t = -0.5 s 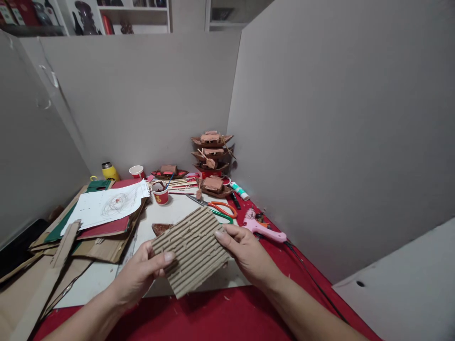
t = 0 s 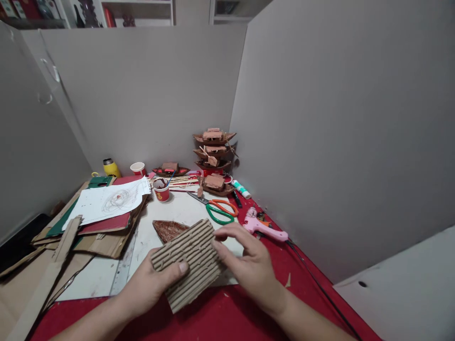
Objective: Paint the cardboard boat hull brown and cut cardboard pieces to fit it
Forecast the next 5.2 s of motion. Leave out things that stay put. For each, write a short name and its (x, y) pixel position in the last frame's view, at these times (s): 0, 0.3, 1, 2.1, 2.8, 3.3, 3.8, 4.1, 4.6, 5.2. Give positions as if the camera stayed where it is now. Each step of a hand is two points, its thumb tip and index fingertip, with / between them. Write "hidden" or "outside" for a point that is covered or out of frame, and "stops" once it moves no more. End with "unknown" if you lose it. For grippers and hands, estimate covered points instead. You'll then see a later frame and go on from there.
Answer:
corrugated cardboard piece: (189, 264) (198, 275) (203, 271) (194, 262) (197, 260) (209, 295) (211, 317) (212, 316) (213, 308) (207, 271)
left hand: (188, 263)/(194, 247) (203, 277)/(208, 255) (207, 272)/(209, 262) (196, 256)/(199, 241) (195, 266)/(199, 274) (211, 282)/(213, 278) (216, 294)/(219, 308) (219, 299)/(230, 305) (211, 286)/(221, 283) (196, 262)/(204, 258)
right hand: (215, 239)/(214, 236) (205, 252)/(207, 246) (232, 236)/(229, 232) (217, 252)/(215, 246) (202, 297)/(198, 306) (214, 266)/(206, 256) (206, 273)/(205, 279) (211, 272)/(207, 276) (214, 269)/(200, 262) (216, 238)/(212, 230)

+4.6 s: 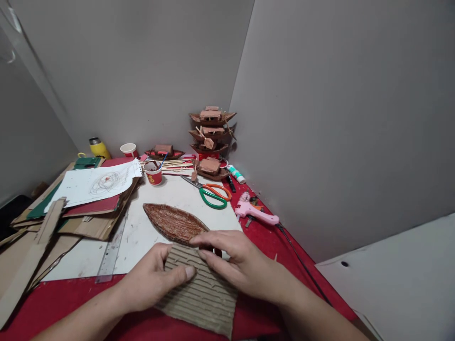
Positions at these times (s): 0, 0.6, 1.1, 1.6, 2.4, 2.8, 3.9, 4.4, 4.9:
corrugated cardboard piece: (199, 290) (194, 254) (196, 251) (179, 225) (169, 219) (173, 223) (173, 236) (178, 241) (178, 240)
left hand: (198, 269)/(208, 266) (184, 246)/(192, 241) (182, 251)/(194, 247) (177, 241)/(187, 239) (190, 263)/(200, 251) (165, 233)/(170, 241) (165, 232)/(172, 216) (178, 243)/(188, 228) (177, 240)/(184, 223)
right hand: (202, 253)/(188, 246) (206, 222)/(202, 214) (206, 221)/(199, 224) (204, 224)/(205, 240) (197, 231)/(192, 230) (196, 232)/(192, 226) (202, 222)/(195, 222) (191, 239)/(199, 233) (207, 221)/(205, 225)

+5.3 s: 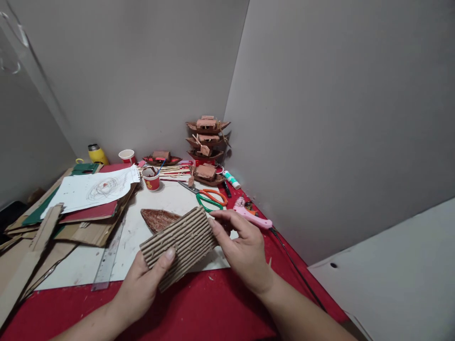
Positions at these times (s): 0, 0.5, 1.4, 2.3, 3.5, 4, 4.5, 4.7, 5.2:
corrugated cardboard piece: (179, 246) (184, 251) (181, 237) (178, 261) (195, 226) (181, 249) (179, 259) (179, 262) (179, 266)
left hand: (174, 246)/(179, 228) (177, 252)/(185, 235) (170, 242)/(173, 247) (170, 255)/(182, 243) (151, 222)/(159, 226) (172, 252)/(182, 246) (178, 264)/(188, 262) (177, 265)/(188, 261) (177, 266)/(185, 265)
right hand: (211, 220)/(207, 218) (218, 214)/(215, 218) (205, 217)/(207, 231) (204, 227)/(201, 201) (194, 236)/(189, 232) (188, 257)/(175, 258) (190, 264)/(178, 261) (190, 267)/(180, 271) (188, 266)/(179, 265)

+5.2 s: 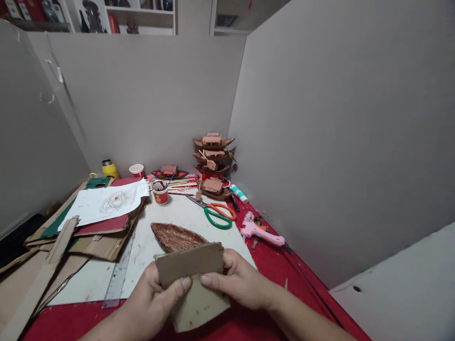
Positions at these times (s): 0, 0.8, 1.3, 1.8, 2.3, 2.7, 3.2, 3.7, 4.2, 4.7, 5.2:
corrugated cardboard piece: (193, 282) (192, 285) (192, 289) (197, 302) (198, 289) (203, 303) (202, 310) (206, 319) (204, 323) (195, 310) (194, 313)
left hand: (192, 282)/(199, 282) (186, 271)/(196, 274) (188, 275)/(197, 280) (192, 284)/(206, 264) (183, 269)/(196, 259) (188, 273)/(192, 291) (189, 283)/(196, 293) (192, 290)/(196, 303) (193, 296)/(205, 300) (186, 283)/(201, 265) (182, 292)/(206, 274)
right hand: (203, 282)/(192, 282) (207, 272)/(195, 272) (204, 275)/(192, 263) (203, 283)/(199, 289) (204, 273)/(192, 255) (204, 271)/(191, 254) (203, 280)/(188, 265) (205, 290)/(189, 273) (204, 291)/(187, 275) (210, 278)/(187, 257) (211, 278)/(189, 265)

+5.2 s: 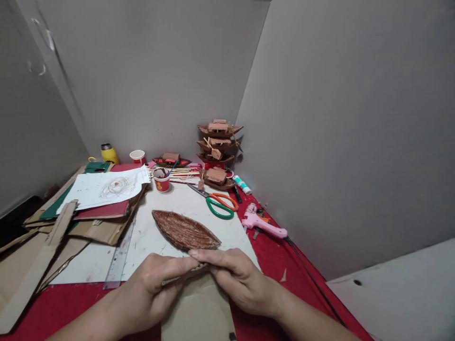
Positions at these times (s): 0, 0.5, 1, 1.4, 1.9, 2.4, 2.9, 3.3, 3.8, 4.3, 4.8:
corrugated cardboard piece: (197, 301) (198, 300) (200, 272) (203, 275) (199, 265) (210, 279) (197, 254) (211, 272) (198, 256) (206, 301) (197, 273)
left hand: (184, 280)/(211, 264) (188, 275)/(205, 273) (190, 260)/(201, 254) (182, 264)/(198, 264) (193, 267)/(200, 262) (189, 277)/(199, 271) (190, 264)/(194, 254) (189, 273)/(200, 257) (194, 266)/(198, 250) (194, 281)/(209, 266) (182, 251)/(197, 249)
right hand: (214, 267)/(193, 254) (207, 268)/(193, 255) (210, 249)/(207, 219) (211, 279)/(196, 259) (202, 270)/(195, 261) (206, 288)/(191, 255) (204, 259)/(195, 252) (209, 283)/(193, 258) (202, 270)/(195, 269) (204, 287)/(191, 265) (211, 257)/(197, 239)

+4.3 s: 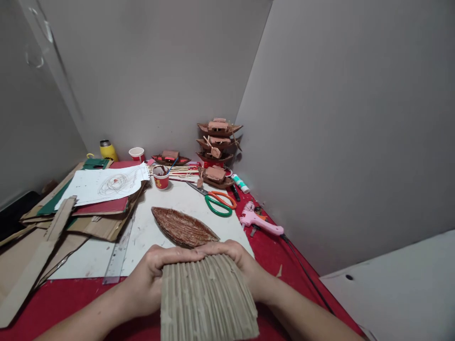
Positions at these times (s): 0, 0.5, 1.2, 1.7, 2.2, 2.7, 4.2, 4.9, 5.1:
corrugated cardboard piece: (206, 294) (197, 268) (212, 290) (206, 296) (216, 306) (218, 297) (168, 211) (133, 199) (133, 199)
left hand: (194, 275)/(209, 260) (183, 246)/(196, 244) (208, 297)/(220, 303) (205, 296)/(209, 301) (215, 299)/(219, 317) (216, 318)/(210, 317) (164, 221)/(167, 223) (129, 206)/(135, 221) (128, 206)/(136, 223)
right hand: (204, 280)/(191, 260) (210, 252)/(197, 234) (205, 262)/(216, 277) (202, 255)/(211, 273) (196, 254)/(199, 279) (203, 245)/(202, 270) (219, 198)/(213, 197) (214, 204)/(216, 198) (221, 204)/(223, 199)

